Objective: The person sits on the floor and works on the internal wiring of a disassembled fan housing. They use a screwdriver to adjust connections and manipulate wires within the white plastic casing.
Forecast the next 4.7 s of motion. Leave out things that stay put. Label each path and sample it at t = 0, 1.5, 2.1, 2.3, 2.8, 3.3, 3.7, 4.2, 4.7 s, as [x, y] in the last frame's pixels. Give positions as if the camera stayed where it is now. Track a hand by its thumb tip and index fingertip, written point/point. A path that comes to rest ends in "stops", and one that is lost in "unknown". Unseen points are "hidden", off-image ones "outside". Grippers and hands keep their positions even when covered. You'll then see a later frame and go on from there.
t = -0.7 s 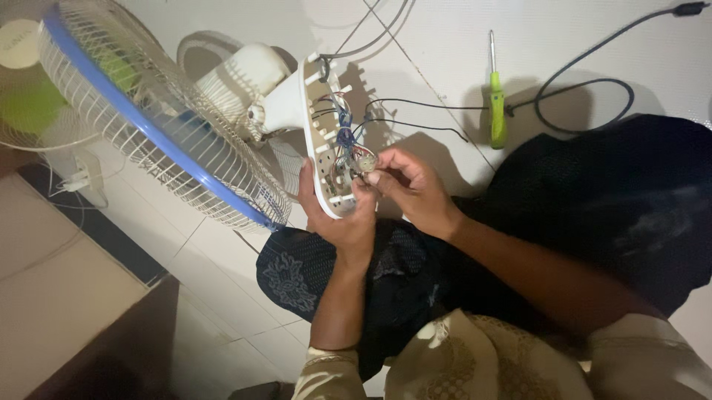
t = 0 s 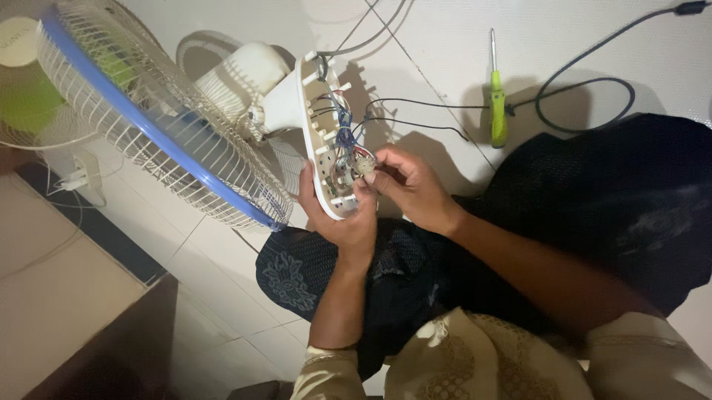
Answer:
right hand: [370, 177]/[364, 174] [369, 179]/[363, 174] [370, 178]/[363, 173] [370, 178]/[363, 172] [369, 181]/[372, 173] [369, 182]/[372, 173] [371, 185]/[368, 177] [373, 183]/[366, 180] [379, 192]/[374, 186]

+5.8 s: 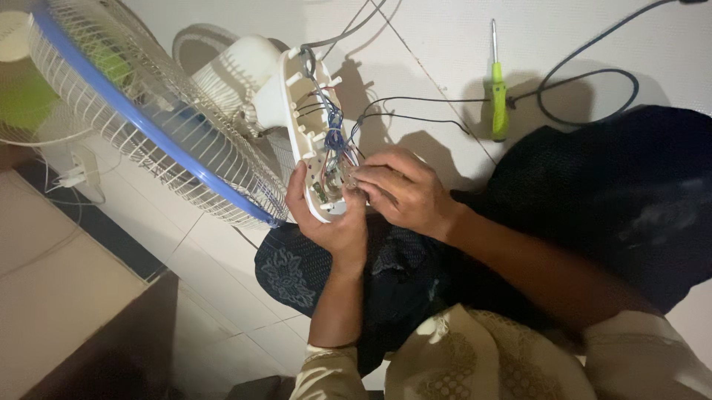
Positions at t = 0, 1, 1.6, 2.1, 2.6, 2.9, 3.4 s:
small round wired switch: [349, 174] [345, 175] [345, 174] [340, 177] [337, 180] [330, 183] [326, 184]
left hand: [349, 184]/[300, 167] [343, 189]/[299, 168] [344, 192]/[302, 163] [349, 205]/[296, 174] [347, 194]/[299, 177] [344, 188]/[294, 180] [337, 191]/[290, 179]
right hand: [367, 186]/[358, 171] [372, 186]/[357, 176] [359, 185]/[355, 168] [358, 191]/[350, 173] [358, 194]/[346, 179] [363, 193]/[344, 181] [361, 197]/[340, 182]

